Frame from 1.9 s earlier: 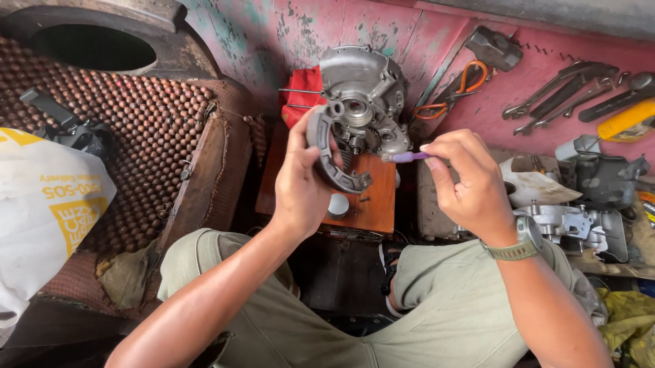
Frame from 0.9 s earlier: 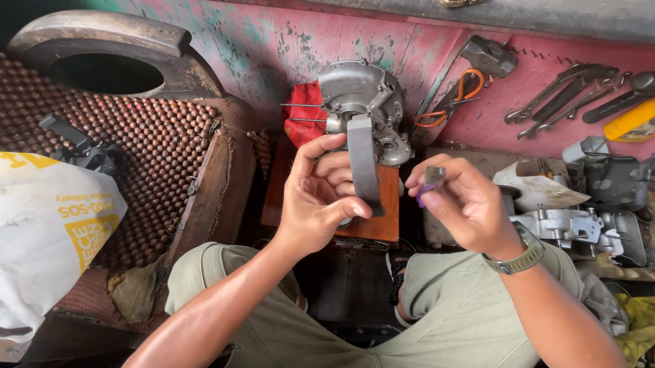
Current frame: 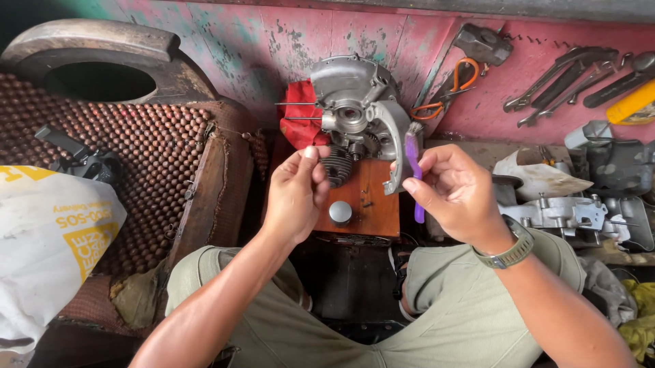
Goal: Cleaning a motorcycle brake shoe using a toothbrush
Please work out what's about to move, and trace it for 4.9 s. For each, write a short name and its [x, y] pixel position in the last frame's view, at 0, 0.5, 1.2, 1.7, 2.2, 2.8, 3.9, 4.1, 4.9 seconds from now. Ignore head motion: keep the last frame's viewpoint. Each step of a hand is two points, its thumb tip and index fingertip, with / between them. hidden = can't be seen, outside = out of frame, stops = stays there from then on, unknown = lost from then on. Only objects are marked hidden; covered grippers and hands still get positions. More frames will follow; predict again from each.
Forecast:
curved gray metal brake shoe: [397, 138] [396, 141] [382, 158] [377, 169] [354, 168] [345, 168] [345, 163] [343, 169] [343, 184]
purple toothbrush: [416, 172] [410, 177] [404, 181] [404, 190] [401, 187] [401, 183] [421, 158] [421, 162] [417, 165]
left hand: [311, 148]/[331, 151] [293, 140]/[323, 189] [348, 164]/[361, 172] [371, 190]/[377, 181] [353, 181]/[356, 179] [333, 168]/[340, 174] [335, 170]/[340, 176] [336, 171]/[344, 174] [361, 196]/[350, 187]
right hand: [410, 185]/[423, 168] [402, 186]/[416, 170] [393, 191]/[404, 175] [397, 206]/[404, 191] [393, 199]/[399, 188] [402, 180]/[400, 173] [423, 161]/[418, 158] [418, 165]/[414, 159] [414, 166]/[412, 161]

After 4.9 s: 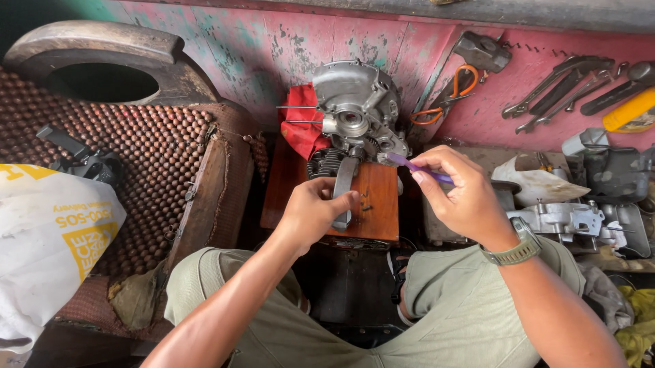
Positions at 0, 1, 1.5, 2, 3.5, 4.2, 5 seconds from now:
curved gray metal brake shoe: [344, 186] [351, 171] [351, 169] [352, 168] [360, 174] [357, 172] [345, 166]
purple toothbrush: [418, 169] [410, 164] [405, 167] [391, 179] [394, 193] [390, 203] [389, 205]
left hand: [361, 198]/[351, 190] [350, 183]/[346, 171] [351, 185]/[347, 171] [353, 185]/[346, 173] [356, 187]/[354, 168] [354, 183]/[350, 167] [343, 176]/[338, 161]
right hand: [415, 169]/[413, 164] [417, 172]/[417, 174] [413, 173]/[414, 178] [399, 184]/[404, 186] [407, 191]/[408, 194] [397, 199]/[401, 207] [396, 204]/[396, 208]

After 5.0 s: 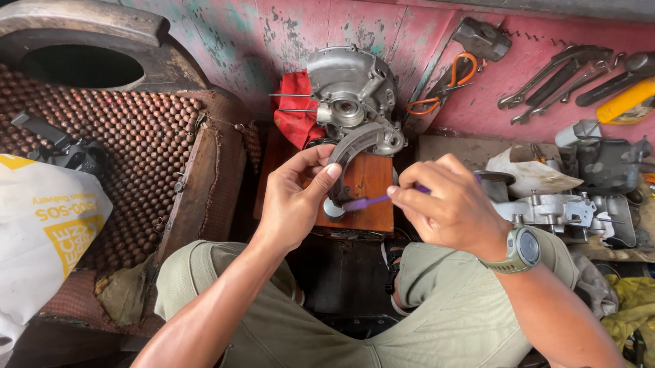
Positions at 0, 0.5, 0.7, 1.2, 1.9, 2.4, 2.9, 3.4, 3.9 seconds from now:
purple toothbrush: [387, 197] [408, 180] [390, 198] [401, 182] [395, 193] [417, 169] [388, 200] [390, 196] [384, 201]
right hand: [393, 197]/[394, 201] [417, 177]/[416, 186] [399, 193]/[402, 201] [403, 185]/[408, 193] [403, 191]/[407, 198] [424, 171]/[422, 173] [397, 198]/[400, 202] [398, 194]/[402, 202] [393, 192]/[398, 201]

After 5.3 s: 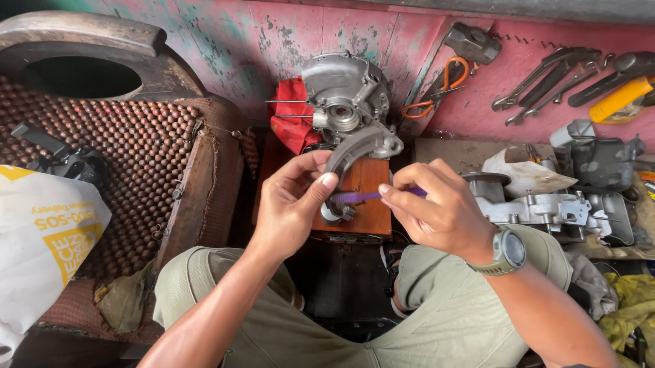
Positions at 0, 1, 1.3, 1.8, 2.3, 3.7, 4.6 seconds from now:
purple toothbrush: [379, 194] [380, 199] [381, 203] [404, 191] [378, 202] [403, 165] [441, 152]
right hand: [388, 194]/[386, 199] [388, 199]/[387, 203] [390, 201]/[393, 208] [412, 186]/[415, 198] [390, 194]/[389, 203] [410, 169]/[412, 177] [439, 160]/[432, 154]

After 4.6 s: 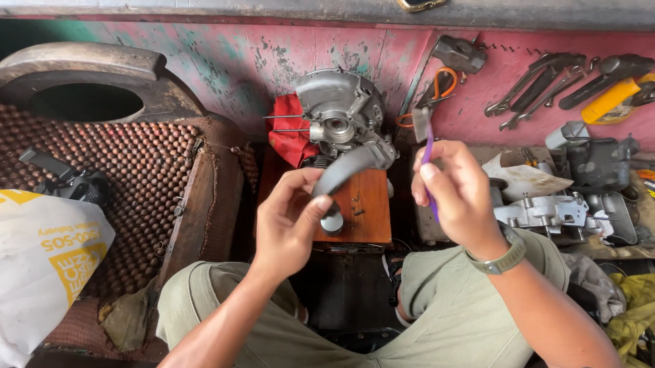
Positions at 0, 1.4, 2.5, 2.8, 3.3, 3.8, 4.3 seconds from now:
curved gray metal brake shoe: [338, 174] [383, 206] [363, 223] [361, 224] [364, 228] [362, 233] [352, 229]
purple toothbrush: [428, 158] [472, 155] [391, 190] [390, 195] [395, 190] [393, 196] [391, 218]
left hand: [332, 198]/[323, 173] [361, 225]/[349, 200] [351, 211]/[349, 205] [347, 211]/[346, 204] [348, 211]/[350, 202] [347, 214]/[347, 204] [344, 211]/[343, 203]
right hand: [426, 167]/[420, 161] [430, 169]/[431, 161] [401, 195]/[403, 199] [400, 195]/[405, 206] [402, 195]/[407, 205] [403, 198]/[409, 207] [395, 212]/[402, 220]

